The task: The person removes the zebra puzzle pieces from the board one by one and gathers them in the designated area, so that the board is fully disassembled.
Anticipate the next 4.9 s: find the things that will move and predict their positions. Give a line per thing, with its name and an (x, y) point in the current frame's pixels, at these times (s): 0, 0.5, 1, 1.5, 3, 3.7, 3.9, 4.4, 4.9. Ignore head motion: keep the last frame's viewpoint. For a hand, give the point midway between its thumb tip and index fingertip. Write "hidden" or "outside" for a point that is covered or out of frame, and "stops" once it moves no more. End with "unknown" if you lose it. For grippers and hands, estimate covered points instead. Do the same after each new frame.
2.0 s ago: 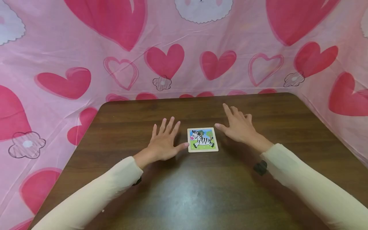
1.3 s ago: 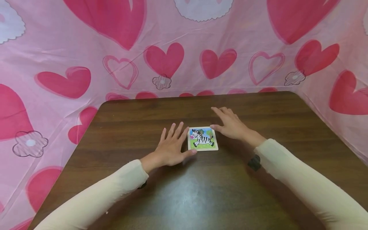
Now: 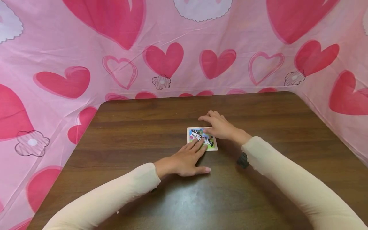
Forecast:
blue corner puzzle piece with zebra ears: (193, 132) (193, 132) (193, 132) (193, 132) (193, 132) (193, 131) (193, 131) (194, 131) (204, 124)
right hand: (201, 127) (194, 134) (193, 134) (192, 133) (192, 133) (192, 132) (191, 132) (192, 132) (202, 125)

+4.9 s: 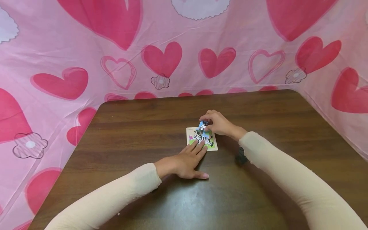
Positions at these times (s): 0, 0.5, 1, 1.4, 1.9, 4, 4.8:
blue corner puzzle piece with zebra ears: (203, 124) (220, 121) (225, 123) stops
blue edge puzzle piece with dark tree: (200, 132) (200, 132) (200, 132) (200, 132) (200, 132) (201, 130) (212, 121)
right hand: (202, 125) (219, 122) (226, 124) (221, 120) (206, 125) (197, 133) (210, 123)

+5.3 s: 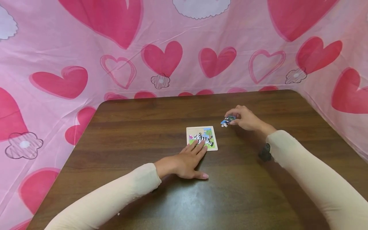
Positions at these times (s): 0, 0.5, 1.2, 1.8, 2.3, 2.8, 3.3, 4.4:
blue edge puzzle piece with dark tree: (230, 119) (240, 122) stops
blue and green corner puzzle piece: (208, 131) (208, 131) (208, 131) (208, 131) (208, 131) (208, 130) (210, 129) (217, 125)
right hand: (229, 120) (239, 123) (225, 122) (208, 128) (206, 134) (206, 135) (208, 135) (214, 128)

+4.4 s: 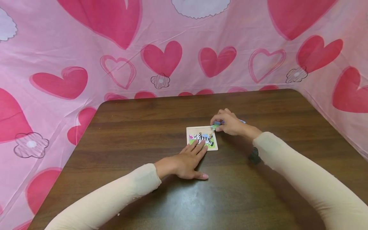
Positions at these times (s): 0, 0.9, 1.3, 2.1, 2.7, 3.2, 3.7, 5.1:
blue and green corner puzzle piece: (216, 125) (243, 120) (257, 121) stops
right hand: (214, 128) (242, 121) (256, 122) (255, 120) (227, 120) (221, 121) (207, 127) (194, 138)

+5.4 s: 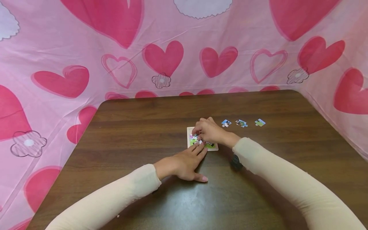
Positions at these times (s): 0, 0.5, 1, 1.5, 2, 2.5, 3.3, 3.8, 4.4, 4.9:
puzzle piece with pink zebra muzzle: (194, 137) (195, 132) (205, 129) (214, 128) (221, 128) (229, 132) (230, 134) hidden hidden hidden
right hand: (195, 138) (197, 132) (206, 130) (215, 128) (223, 128) (232, 132) (228, 131) (217, 131) (211, 130) (202, 134)

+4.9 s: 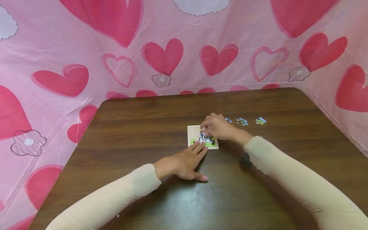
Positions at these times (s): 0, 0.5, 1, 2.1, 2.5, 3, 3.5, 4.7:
zebra-striped puzzle piece: (202, 136) (202, 136) (202, 136) (204, 132) (208, 130) (214, 129) (227, 128) (245, 131)
right hand: (202, 133) (201, 137) (202, 136) (203, 132) (207, 131) (214, 129) (227, 128) (240, 129)

